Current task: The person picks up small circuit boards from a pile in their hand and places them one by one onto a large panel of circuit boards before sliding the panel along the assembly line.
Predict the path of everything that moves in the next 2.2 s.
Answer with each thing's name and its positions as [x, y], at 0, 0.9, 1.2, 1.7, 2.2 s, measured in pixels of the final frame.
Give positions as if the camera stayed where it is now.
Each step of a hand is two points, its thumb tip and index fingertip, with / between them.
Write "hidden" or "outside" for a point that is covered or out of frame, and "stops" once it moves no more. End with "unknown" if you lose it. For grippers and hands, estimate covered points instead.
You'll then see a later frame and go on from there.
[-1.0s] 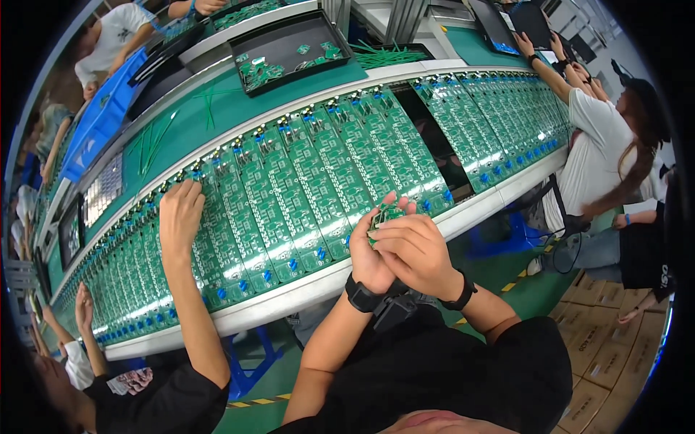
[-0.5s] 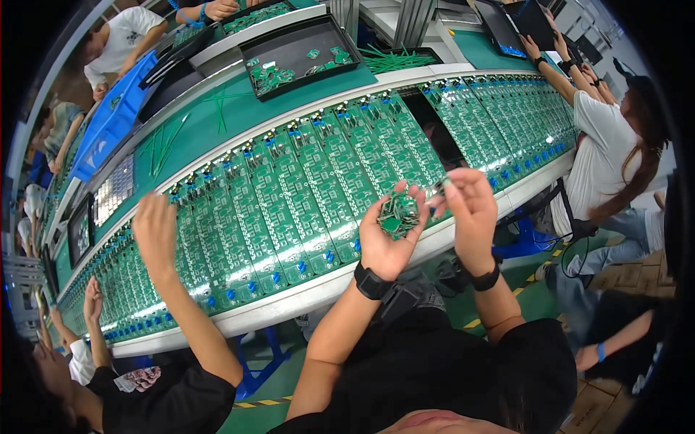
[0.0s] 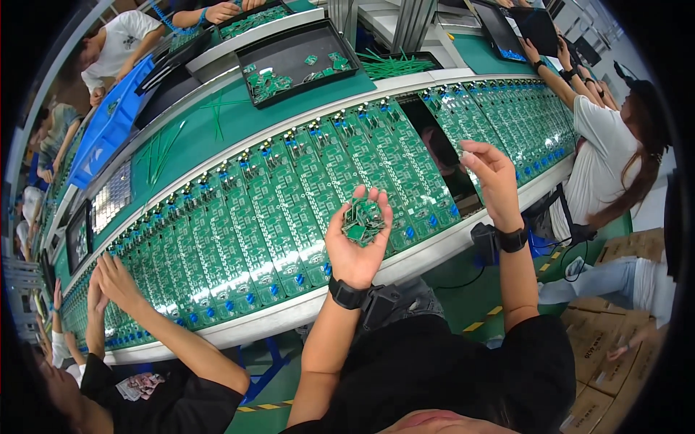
small green circuit board: [460, 155] [481, 115] [464, 101] [458, 99] [454, 95]
right hand: [469, 155]/[467, 144] [483, 120]/[481, 113] [465, 101]/[464, 97] [459, 101]/[461, 96] [458, 95]/[458, 94]

